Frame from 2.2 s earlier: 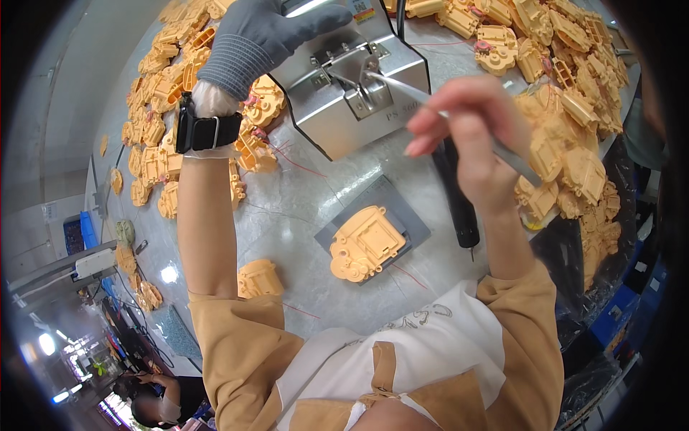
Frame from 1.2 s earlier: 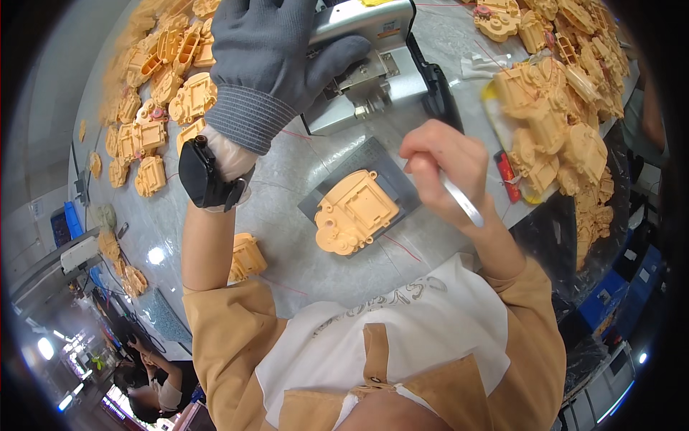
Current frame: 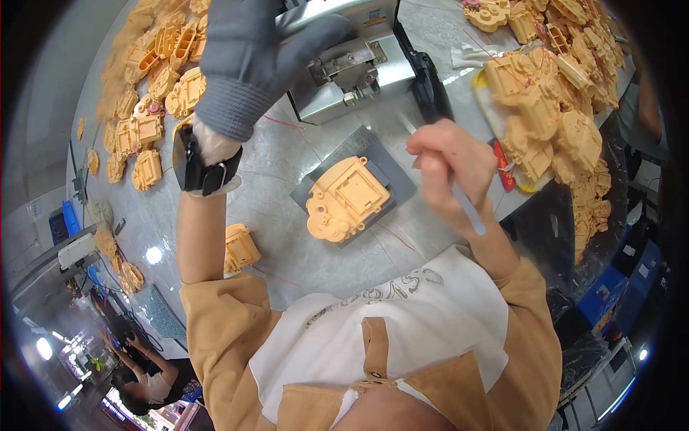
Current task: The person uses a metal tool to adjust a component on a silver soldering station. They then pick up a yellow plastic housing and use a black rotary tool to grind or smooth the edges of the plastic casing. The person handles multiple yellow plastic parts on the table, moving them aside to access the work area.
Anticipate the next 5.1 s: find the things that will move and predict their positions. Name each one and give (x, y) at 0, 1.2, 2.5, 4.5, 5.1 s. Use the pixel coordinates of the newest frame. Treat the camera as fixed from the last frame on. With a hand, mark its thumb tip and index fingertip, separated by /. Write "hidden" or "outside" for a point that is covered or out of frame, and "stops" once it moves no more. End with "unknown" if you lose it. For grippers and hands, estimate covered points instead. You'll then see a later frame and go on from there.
silver screw feeder machine: (344, 45) (342, 33) (333, 42) (294, 42) (302, 38)
metal tweezers: (444, 172) (495, 111) (528, 67) (329, 76) (328, 90)
left hand: (349, 23)/outside (354, 42)/(289, 33) outside/(249, 27) outside outside/(218, 2)
right hand: (424, 148)/(414, 141) (489, 105)/(480, 76) (551, 86)/(515, 29) (327, 82)/(316, 58) (312, 91)/(309, 68)

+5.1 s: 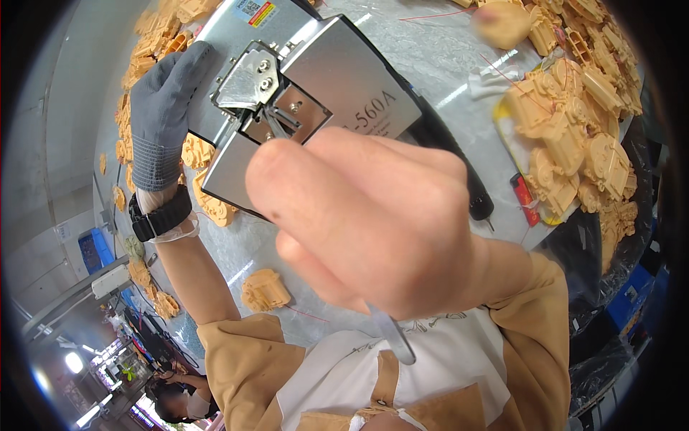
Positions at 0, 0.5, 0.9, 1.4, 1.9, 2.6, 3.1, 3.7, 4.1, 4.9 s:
silver screw feeder machine: (301, 86) (300, 95) (302, 95) (296, 93) (307, 93) (330, 107) (325, 114) (320, 102) (309, 98) (354, 119)
metal tweezers: (323, 210) (330, 227) (336, 224) (379, 234) (516, 237) (503, 211) (456, 251) (435, 246) (481, 96) (435, 86)
black electric screwdriver: (444, 140) (444, 140) (444, 140) (444, 140) (444, 140) (444, 140) (444, 140) (444, 140) (444, 140) (494, 144)
left hand: (192, 54)/(205, 58) (203, 58)/(210, 65) (207, 55)/(213, 69) (203, 52)/(208, 67) (307, 118)/(262, 111) (312, 18)/outside (297, 112)/(261, 43) (314, 114)/(264, 54) (302, 120)/(212, 65) (332, 265)/(261, 201)
right hand: (307, 207)/(297, 194) (326, 226)/(309, 214) (335, 208)/(313, 203) (407, 284)/(381, 261) (536, 235)/(515, 236) (522, 205)/(498, 209) (462, 228)/(443, 226) (430, 224)/(419, 217) (477, 99)/(469, 83) (481, 165)/(486, 126)

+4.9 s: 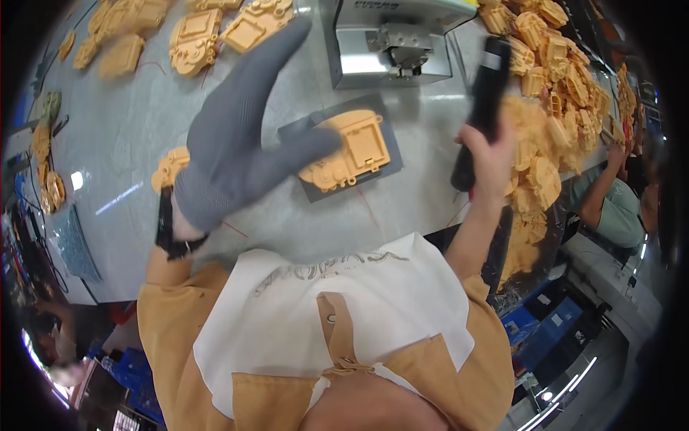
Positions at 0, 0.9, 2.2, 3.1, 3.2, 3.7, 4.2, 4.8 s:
black electric screwdriver: (482, 113) (553, 54) (444, 219) (379, 221) (363, 219) (529, 39) (544, 71) (407, 262)
yellow plastic housing with red wire: (347, 151) (344, 159) (358, 152) (359, 153) (360, 151) (358, 154) (356, 152) (359, 144)
left hand: (335, 129)/(310, 27) (340, 189)/(340, 123) (355, 181)/(349, 114) (358, 178)/(356, 119) (358, 179)/(356, 120) (355, 187)/(354, 123) (350, 183)/(353, 122) (358, 180)/(357, 117)
right hand: (465, 123)/(476, 103) (510, 7)/outside (458, 178)/(531, 104) (421, 176)/(507, 130) (418, 182)/(504, 130) outside (497, 18)/(554, 3) (449, 218)/(568, 157)

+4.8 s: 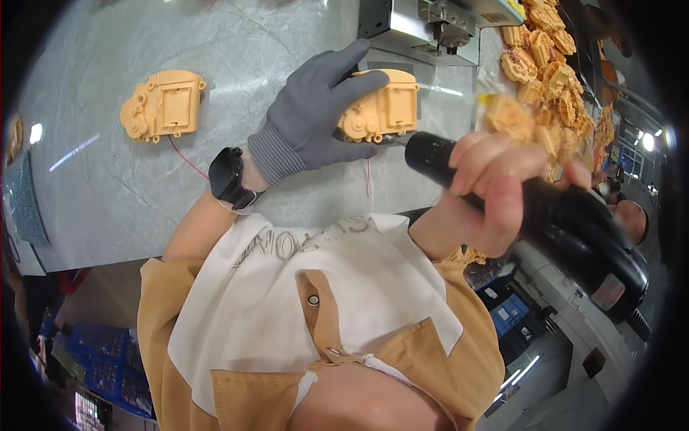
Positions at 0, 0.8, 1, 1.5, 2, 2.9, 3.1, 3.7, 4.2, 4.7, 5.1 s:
black electric screwdriver: (533, 207) (489, 188) (472, 205) (588, 134) (549, 188) (497, 126) (509, 122) (552, 219) (538, 194) (529, 214) (538, 226)
yellow plastic housing with red wire: (379, 106) (382, 107) (382, 107) (380, 108) (380, 118) (379, 135) (378, 133) (291, 191) hidden hidden hidden
yellow plastic housing with red wire: (164, 106) (164, 106) (164, 106) (164, 106) (164, 106) (164, 106) (164, 106) (164, 106) (164, 106) (393, 156) (419, 142)
left hand: (364, 143)/(389, 78) (361, 139)/(385, 79) (362, 139)/(385, 79) (363, 146)/(384, 81) (363, 149)/(379, 74) (368, 158)/(378, 79) (369, 156)/(375, 73) (251, 202)/(237, 125) (118, 246)/(82, 245) (361, 183)/(404, 99) (417, 204)/(477, 133)
right hand: (511, 185)/(595, 161) (433, 167)/(527, 121) (391, 165)/(500, 140) (581, 93)/(590, 92) (538, 148)/(597, 135) (453, 106)/(524, 57) (453, 91)/(537, 61) (580, 228)/(600, 207) (551, 185)/(564, 161) (542, 207)/(558, 185) (541, 217)/(560, 194)

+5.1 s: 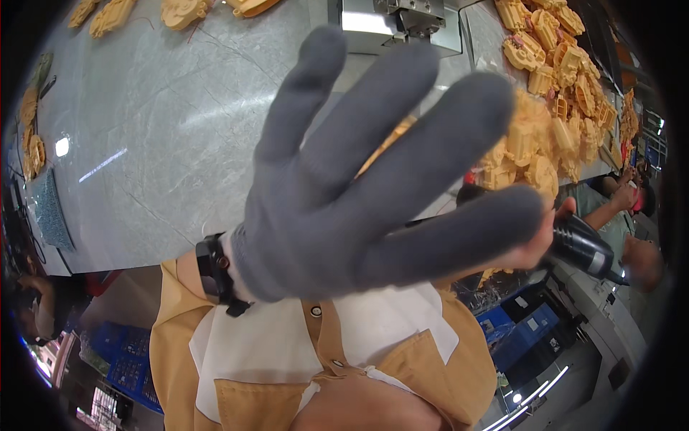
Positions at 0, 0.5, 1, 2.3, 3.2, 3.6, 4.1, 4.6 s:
black electric screwdriver: (549, 232) (588, 75) (554, 145) (514, 233) (511, 217) (475, 199) (586, 113) (544, 163)
yellow plastic housing with red wire: (388, 145) (321, 138) (344, 123) (333, 120) (347, 122) stops
left hand: (399, 214)/(449, 126) (331, 175)/(301, 101) (342, 161)/(327, 83) (363, 183)/(353, 165) (351, 157)/(349, 96) (355, 160)/(349, 97) (353, 171)/(342, 99) (353, 173)/(337, 94)

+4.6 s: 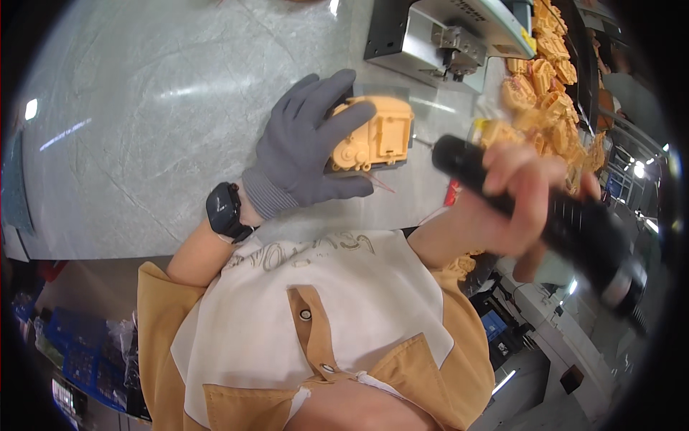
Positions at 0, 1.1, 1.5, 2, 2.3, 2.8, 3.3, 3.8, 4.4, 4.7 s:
black electric screwdriver: (549, 210) (482, 222) (488, 225) (486, 234) (486, 266) (491, 275) (492, 272) (487, 266) (471, 249) (475, 232)
left hand: (363, 181)/(370, 105) (350, 166)/(370, 110) (357, 168)/(371, 111) (356, 180)/(368, 120) (341, 210)/(326, 200) (348, 209)/(353, 201) (343, 207)/(352, 197) (342, 210)/(351, 197) (349, 177)/(363, 103) (351, 170)/(362, 103)
right hand: (542, 182)/(598, 166) (458, 208)/(538, 159) (478, 218)/(552, 174) (486, 231)/(562, 188) (497, 280)/(564, 249) (516, 307)/(563, 277) (528, 306)/(573, 272) (523, 300)/(572, 258) (469, 244)/(558, 220) (474, 224)/(559, 189)

